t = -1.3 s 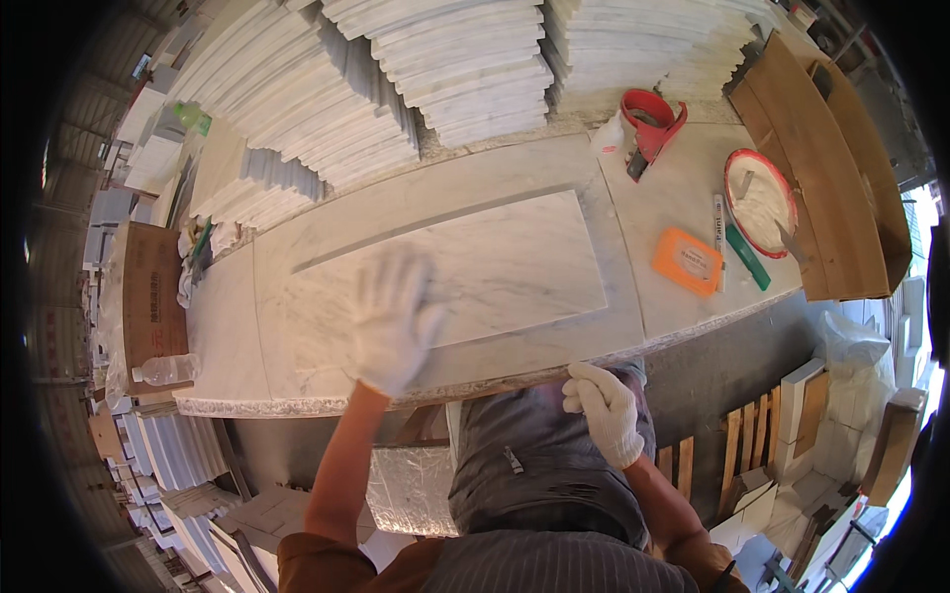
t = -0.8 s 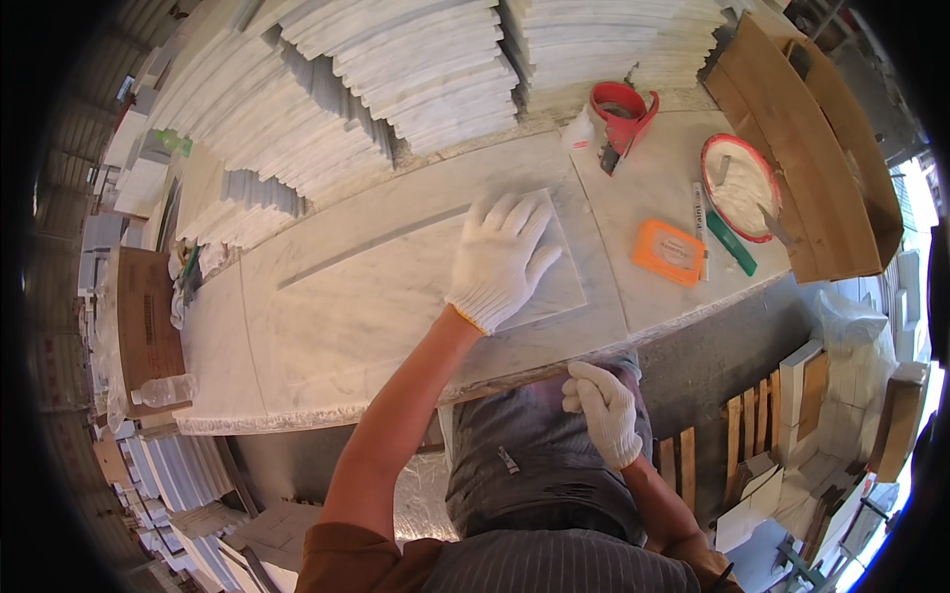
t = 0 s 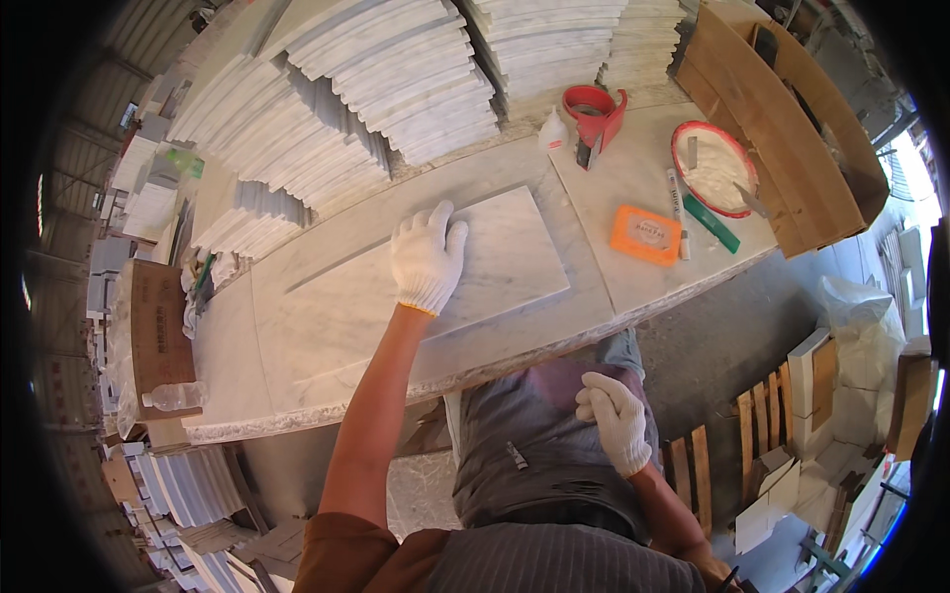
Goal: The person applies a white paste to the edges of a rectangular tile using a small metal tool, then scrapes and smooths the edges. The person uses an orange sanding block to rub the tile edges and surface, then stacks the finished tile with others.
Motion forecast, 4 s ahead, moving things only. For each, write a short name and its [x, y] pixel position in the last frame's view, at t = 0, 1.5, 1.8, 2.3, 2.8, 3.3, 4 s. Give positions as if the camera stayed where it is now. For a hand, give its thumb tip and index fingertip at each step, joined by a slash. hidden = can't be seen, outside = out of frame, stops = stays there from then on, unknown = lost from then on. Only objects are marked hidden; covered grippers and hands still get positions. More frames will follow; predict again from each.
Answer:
left hand: [461, 226]/[447, 207] [545, 266]/[542, 237] [528, 343]/[534, 323] [571, 407]/[586, 385] [572, 451]/[591, 420] [571, 331]/[570, 314] [553, 152]/[528, 131]
right hand: [594, 394]/[585, 379] [581, 396]/[573, 383] [582, 402]/[578, 388] [585, 401]/[573, 387] [592, 409]/[604, 375] [637, 381]/[626, 373] [625, 384]/[618, 377]

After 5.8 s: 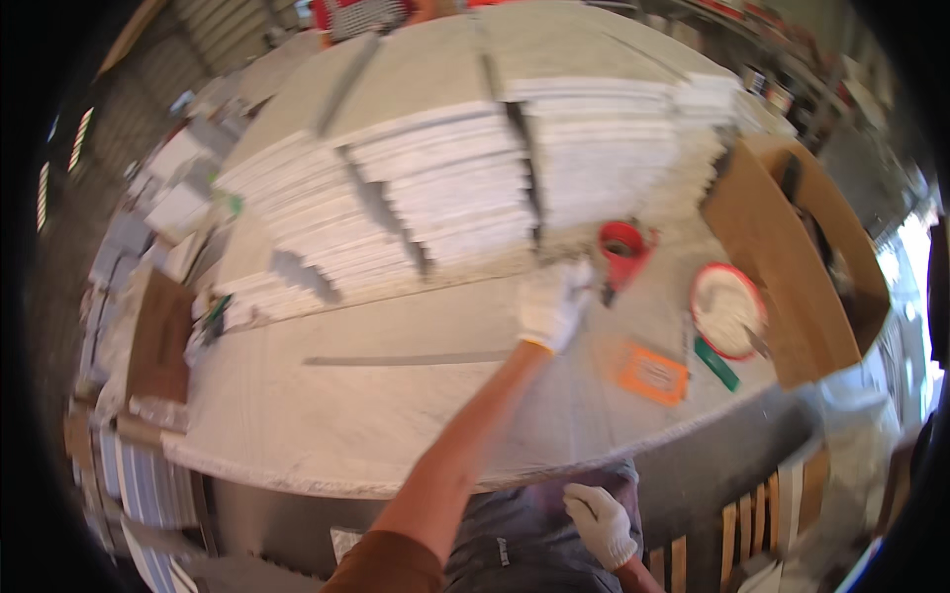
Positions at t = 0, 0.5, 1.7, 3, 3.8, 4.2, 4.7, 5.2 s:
left hand: [592, 295]/[579, 283] [535, 356]/[508, 305] [611, 465]/[613, 409] [249, 324]/[239, 317] [386, 406]/[366, 364] [570, 472]/[570, 429] [443, 513]/[444, 504] [489, 524]/[493, 513]
right hand: [573, 502]/[572, 491] [573, 497]/[567, 483] [632, 450]/[628, 436] [489, 401]/[483, 393] [487, 401]/[481, 393] [596, 418]/[586, 412] [578, 449]/[586, 431] [570, 448]/[580, 429]

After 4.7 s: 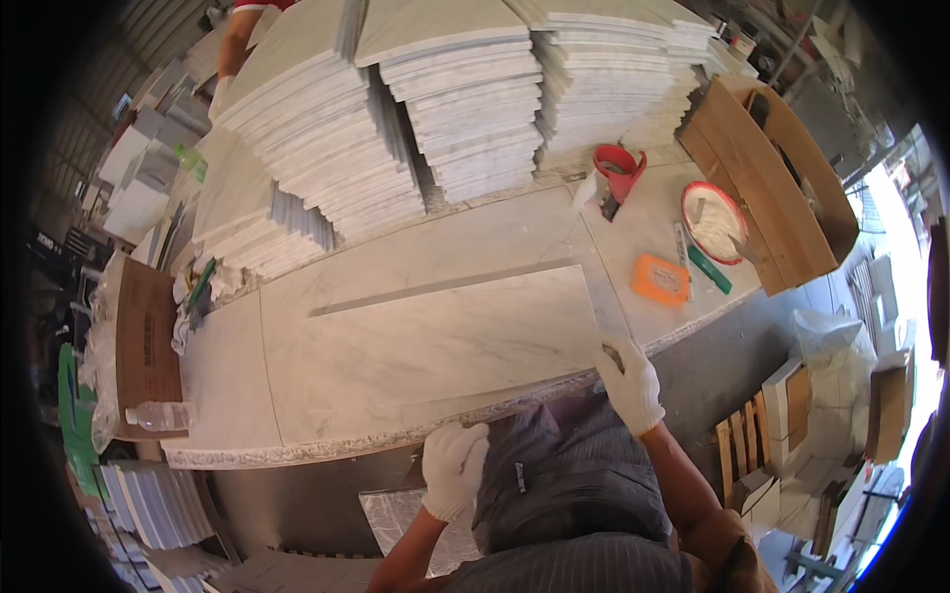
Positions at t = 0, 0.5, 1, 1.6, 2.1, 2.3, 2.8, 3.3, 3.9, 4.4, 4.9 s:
rectangular white marble tile: [457, 345] [457, 345] [457, 345] [457, 345] [457, 345] [457, 345] [433, 356] [428, 358] [415, 356] [270, 402] [203, 298]
left hand: [487, 442]/[486, 432] [535, 442]/[538, 430] [512, 433]/[510, 422] [470, 410]/[476, 411] [475, 409]/[485, 416] [488, 399]/[502, 410] [527, 398]/[525, 394] [500, 366]/[499, 369] [457, 363]/[461, 361] [310, 446]/[312, 435] [204, 366]/[219, 358]
right hand: [601, 357]/[605, 338] [593, 356]/[599, 337] [590, 360]/[595, 338] [605, 355]/[599, 337] [520, 333]/[515, 302] [526, 320]/[514, 291] [504, 305]/[513, 295] [502, 306]/[507, 288] [491, 293]/[495, 290] [497, 295]/[489, 277] [502, 303]/[493, 288]

